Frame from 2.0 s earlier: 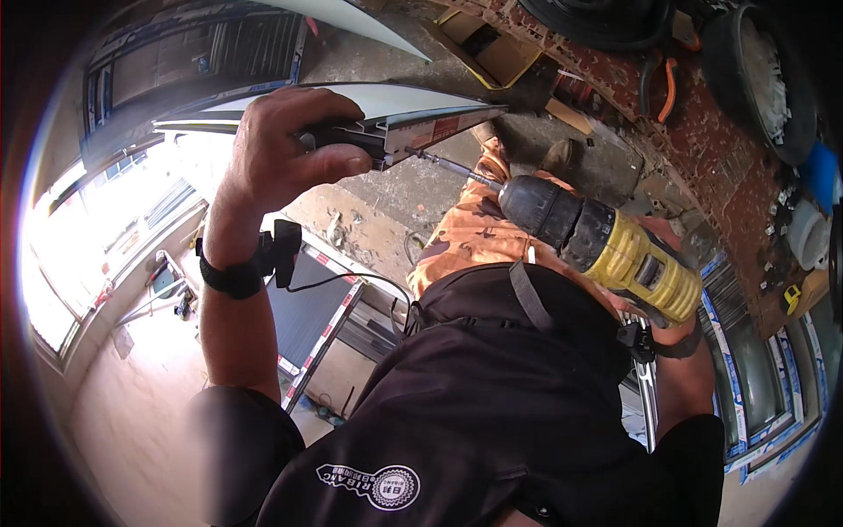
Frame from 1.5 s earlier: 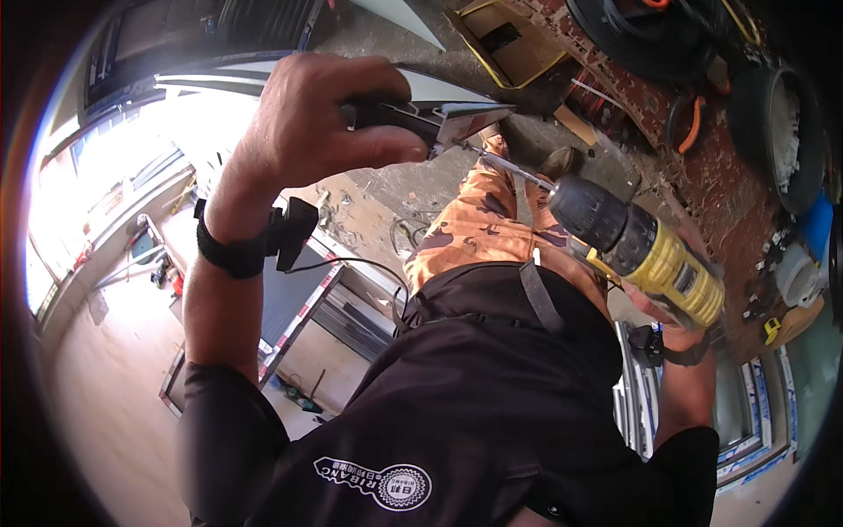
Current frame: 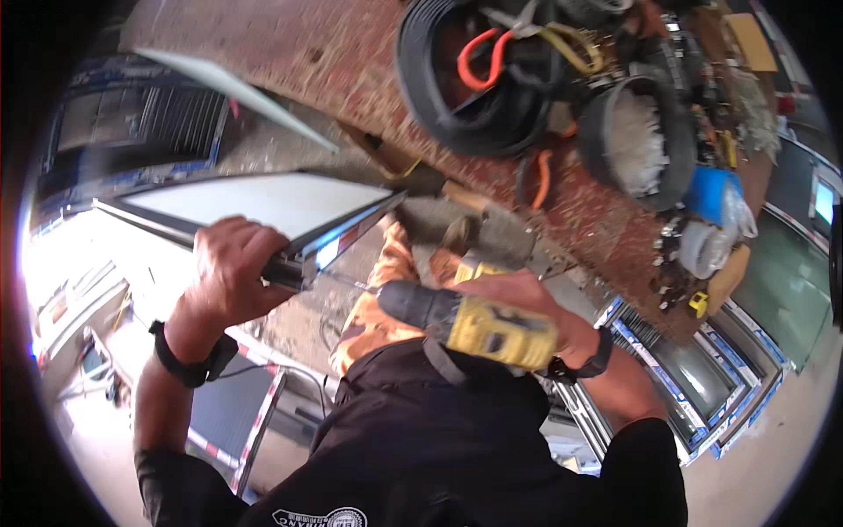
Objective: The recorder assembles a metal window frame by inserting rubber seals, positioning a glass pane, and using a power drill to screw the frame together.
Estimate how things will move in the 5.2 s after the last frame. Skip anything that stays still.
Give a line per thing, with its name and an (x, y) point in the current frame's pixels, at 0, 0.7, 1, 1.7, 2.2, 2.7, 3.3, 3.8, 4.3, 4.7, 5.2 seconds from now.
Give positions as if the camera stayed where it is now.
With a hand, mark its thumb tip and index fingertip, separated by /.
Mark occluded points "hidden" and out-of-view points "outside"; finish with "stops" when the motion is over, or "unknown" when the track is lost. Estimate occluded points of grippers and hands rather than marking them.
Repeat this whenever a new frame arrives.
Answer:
yellow cordless drill: (477, 324) (735, 77) (663, 35) (694, 101) stops
glazed window sash with red-white tape: (261, 208) (259, 211) (271, 216) (274, 232) (341, 350) (589, 465) (646, 419) (657, 388) (655, 363) (636, 343) (618, 408)
left hand: (291, 276)/(281, 246) (198, 245)/(199, 231) (201, 260)/(200, 248) (169, 255)/(174, 240) (202, 318)/(205, 300) (467, 420)/(475, 396) (616, 378)/(623, 353) (640, 326)/(670, 308) (653, 376)/(684, 369) outside (590, 478)/(595, 470)
right hand: (477, 337)/(457, 294) (728, 118)/(774, 79) (668, 66)/(698, 39) (519, 227)/(555, 170) (392, 355)/(395, 338) (586, 424)/(614, 406) (654, 386)/(667, 370) (664, 353)/(674, 343) (673, 343)/(678, 335) (667, 352)/(671, 347) (682, 411)/(701, 393)

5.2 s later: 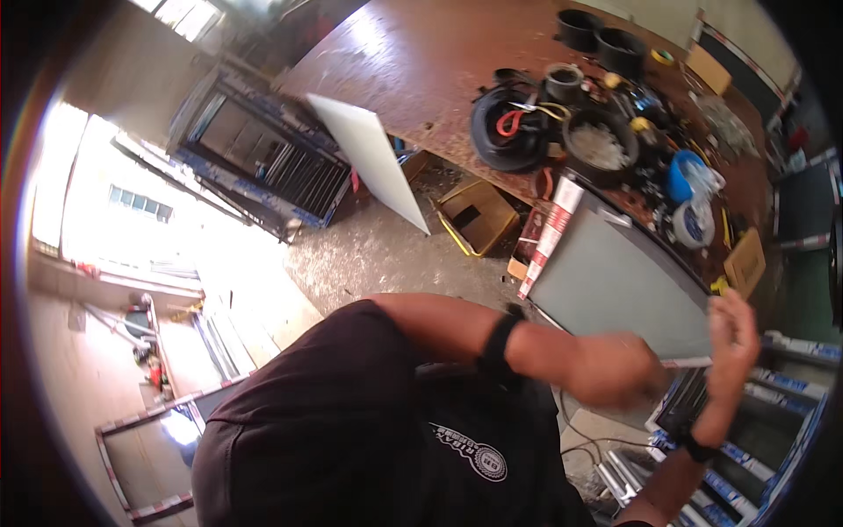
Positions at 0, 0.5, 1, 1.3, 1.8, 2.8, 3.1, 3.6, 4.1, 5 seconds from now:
glazed window sash with red-white tape: (619, 283) (634, 302) stops
grey metal frame rail: hidden hidden hidden hidden hidden (194, 183) (196, 190) (195, 212) (191, 230) (183, 241)
left hand: (624, 405)/(630, 395) (383, 306)/(384, 301) (319, 264)/(320, 263) (288, 265)/(290, 267) (228, 273)/(229, 274) (194, 234)/(195, 233) (187, 226)/(187, 225) (185, 215)/(184, 218) (174, 227)/(181, 223) (169, 242)/(173, 243)
right hand: (708, 313)/(718, 287) (369, 257)/(362, 240) (297, 245)/(290, 243) (266, 235)/(259, 235) (198, 206)/(196, 196) (208, 193)/(211, 184) (207, 203)/(210, 194) (202, 217)/(201, 208) (196, 233)/(195, 222) (194, 237)/(193, 226)

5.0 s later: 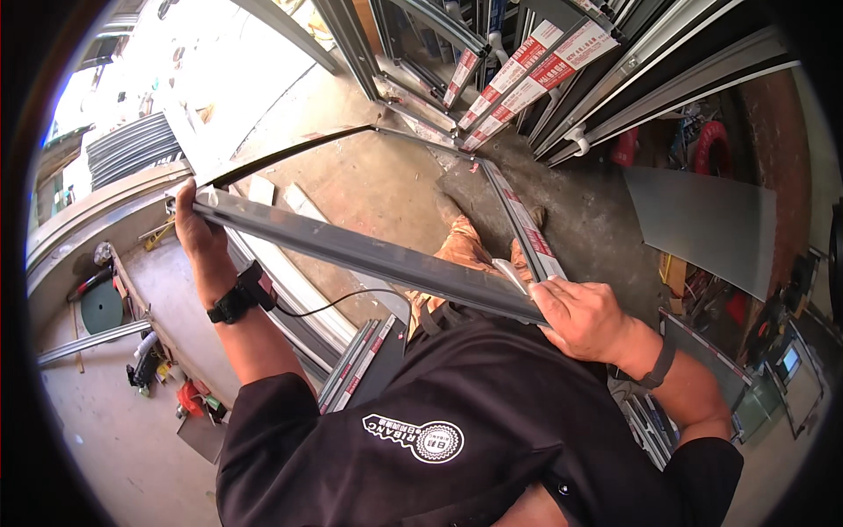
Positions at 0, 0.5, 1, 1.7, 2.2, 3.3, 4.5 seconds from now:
grey metal window frame: (415, 145) (420, 195) (543, 230) (686, 293) (702, 286) (680, 243) (685, 244)
grey metal frame rail: (369, 256) (384, 291) (598, 340) (748, 360) (747, 332) (797, 324) (789, 313)
left hand: (187, 182)/(197, 176) (183, 226)/(194, 221) (318, 238)/(311, 226) (726, 249)/(700, 220) (735, 206)/(721, 192) (732, 170)/(723, 162) (749, 213)/(760, 206)
right hand: (549, 324)/(537, 283) (565, 327)/(557, 302) (669, 355)/(674, 337) (706, 395)/(720, 386) (718, 356)/(727, 349) (764, 342)/(769, 344) (771, 282)/(777, 267)

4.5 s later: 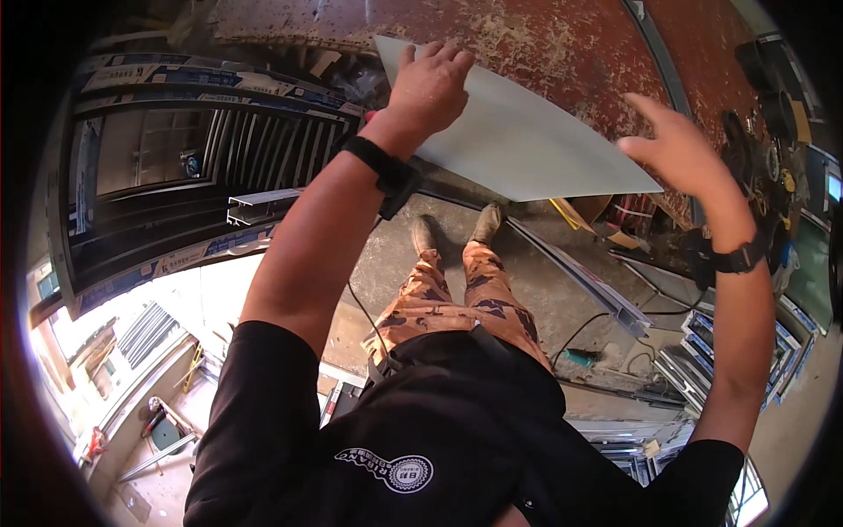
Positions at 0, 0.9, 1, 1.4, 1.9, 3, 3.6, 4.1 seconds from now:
frosted glass pane: (514, 134) (495, 181) (495, 180) (487, 182) (475, 177) (461, 178) (474, 210) (481, 225)
left hand: (460, 90)/(469, 56) (446, 167)/(438, 157) (445, 166)/(438, 156) (440, 173)/(427, 164) (414, 163)/(405, 146) (381, 135)/(387, 103) (401, 140)/(408, 111) (436, 201)/(420, 148)
right hand: (631, 142)/(638, 99) (520, 199)/(532, 194) (519, 198)/(531, 195) (516, 206)/(527, 202) (514, 204)/(531, 197) (499, 210)/(514, 193) (497, 249)/(496, 238) (473, 216)/(473, 215)

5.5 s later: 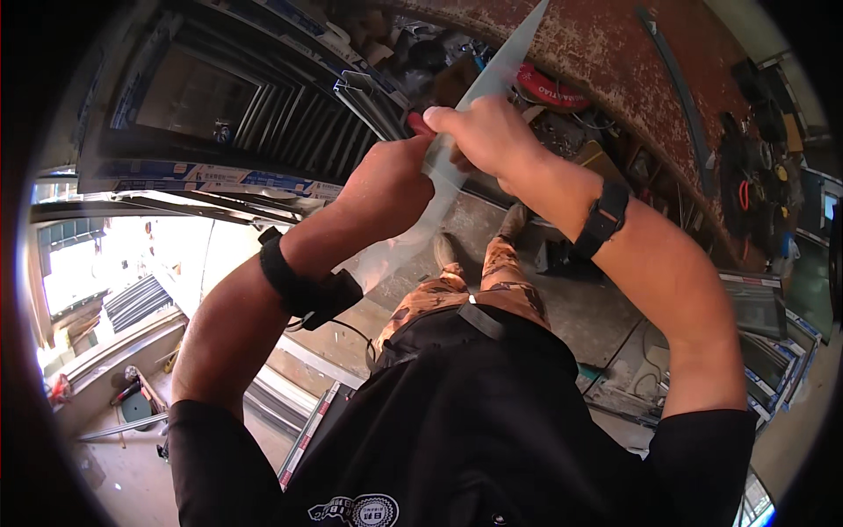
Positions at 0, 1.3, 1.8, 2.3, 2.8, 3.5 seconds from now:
frosted glass pane: (445, 165) (505, 216) (570, 228) (628, 215) (657, 208) (601, 141)
left hand: (420, 184)/(427, 160) (327, 256)/(369, 229) (334, 235)/(384, 214) (351, 165)/(413, 150) (393, 123)/(454, 110) (439, 62)/(492, 39)
right hand: (430, 120)/(452, 145) (714, 238)/(734, 187) (500, 230)/(511, 229) (565, 189)/(582, 199) (604, 170)/(618, 180) (659, 128)/(686, 146)

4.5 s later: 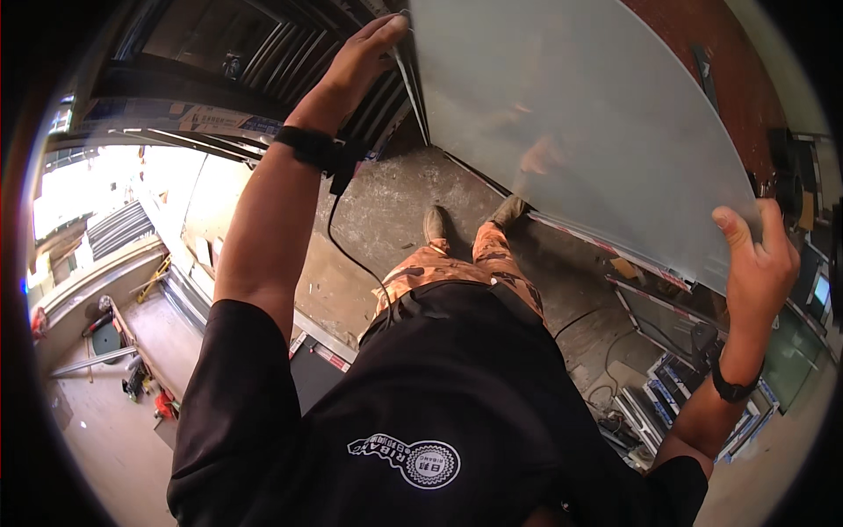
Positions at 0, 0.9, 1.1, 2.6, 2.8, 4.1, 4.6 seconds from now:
grey metal window frame: (481, 175) (481, 169) (483, 168) (480, 166) (481, 166) (508, 167) (531, 165)
frosted glass pane: (566, 125) (583, 124) (585, 129) (582, 127) (577, 128) (517, 152) (532, 147)
left hand: (395, 18)/(405, 19) (397, 34)/(406, 33) (382, 30)/(395, 31) (398, 21)/(405, 24) (402, 26)/(410, 27) (363, 18)/(394, 21) (361, 13)/(387, 14)
right hand: (718, 209)/(746, 206) (725, 213)/(752, 213) (728, 213)/(755, 212) (728, 209)/(755, 207) (721, 200)/(749, 201) (568, 179)/(591, 184) (568, 171)/(592, 177)

